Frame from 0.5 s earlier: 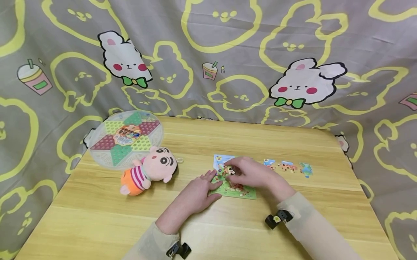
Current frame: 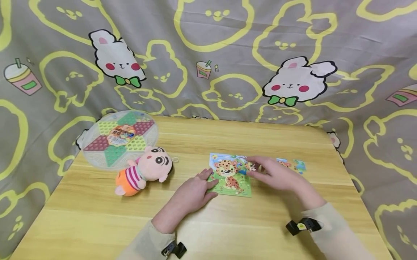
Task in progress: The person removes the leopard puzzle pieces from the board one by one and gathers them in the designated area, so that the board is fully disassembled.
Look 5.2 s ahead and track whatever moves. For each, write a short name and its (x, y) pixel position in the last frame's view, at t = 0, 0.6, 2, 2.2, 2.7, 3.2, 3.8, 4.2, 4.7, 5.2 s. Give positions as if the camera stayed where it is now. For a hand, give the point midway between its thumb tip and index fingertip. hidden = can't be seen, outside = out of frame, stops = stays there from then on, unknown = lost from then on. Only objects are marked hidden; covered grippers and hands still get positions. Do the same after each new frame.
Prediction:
leopard cheek puzzle piece: (248, 167) (270, 174) hidden hidden hidden hidden hidden hidden hidden hidden
left hand: (219, 188) (219, 189) (240, 197) (240, 198) (239, 197) (238, 198) (238, 198) (238, 197) (238, 197) (237, 201)
right hand: (246, 167) (271, 177) (247, 173) (239, 171) (231, 173) stops

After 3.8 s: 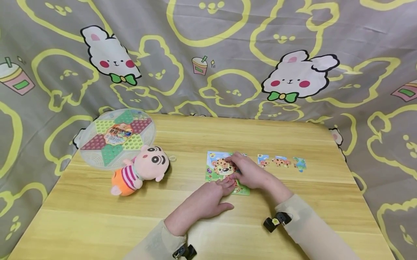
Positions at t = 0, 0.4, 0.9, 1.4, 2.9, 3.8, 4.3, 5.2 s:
leopard face puzzle piece: (227, 170) (227, 170) (227, 170) (227, 169) (230, 169) (238, 169) (269, 169) (287, 179)
right hand: (227, 169) (228, 169) (228, 170) (228, 170) (228, 171) (242, 169) (272, 172) (290, 181)

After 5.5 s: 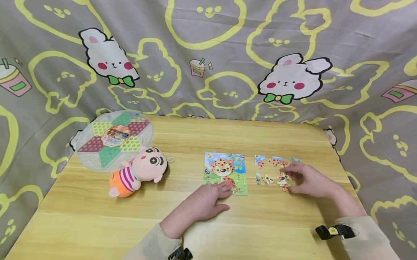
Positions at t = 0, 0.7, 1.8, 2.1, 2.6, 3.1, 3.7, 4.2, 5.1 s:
left hand: (232, 201) (232, 200) (245, 205) (244, 205) unknown
right hand: (286, 181) (286, 181) (236, 172) stops

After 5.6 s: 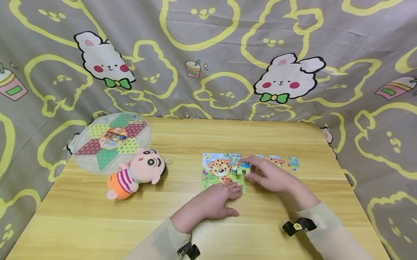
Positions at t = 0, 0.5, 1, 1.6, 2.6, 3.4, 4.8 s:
blue and green puzzle piece: (243, 168) (263, 168) (286, 173) (300, 179) stops
left hand: (242, 205) (242, 205) (242, 205) (242, 205) (241, 205) (224, 200) unknown
right hand: (243, 169) (263, 170) (286, 173) (300, 180) (291, 175) (254, 173) (211, 180)

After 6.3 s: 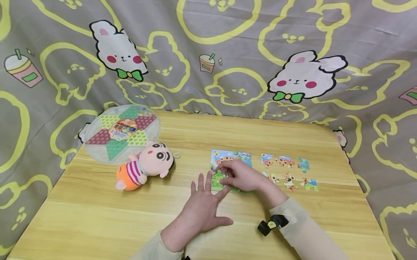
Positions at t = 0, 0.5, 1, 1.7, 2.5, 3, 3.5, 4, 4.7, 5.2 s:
green grass corner puzzle piece: (220, 179) (220, 178) (229, 174) (251, 169) (270, 185) (273, 196) (273, 197) stops
right hand: (218, 180) (219, 176) (230, 170) (254, 165) (274, 183) (274, 193) (273, 193) (271, 189) (264, 186) (243, 179)

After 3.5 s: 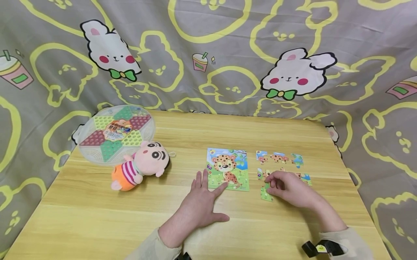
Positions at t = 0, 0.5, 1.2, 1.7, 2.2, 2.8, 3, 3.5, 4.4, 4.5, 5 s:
leopard body puzzle piece: (229, 180) (229, 180) (229, 180) (229, 180) (228, 178) (228, 178) (228, 178) (229, 177) (232, 175) (234, 174) (258, 177)
right hand: (267, 189) (265, 185) (259, 183) (238, 176) (225, 175) (225, 178) (226, 180) (228, 179) (231, 174) (234, 173) (259, 175)

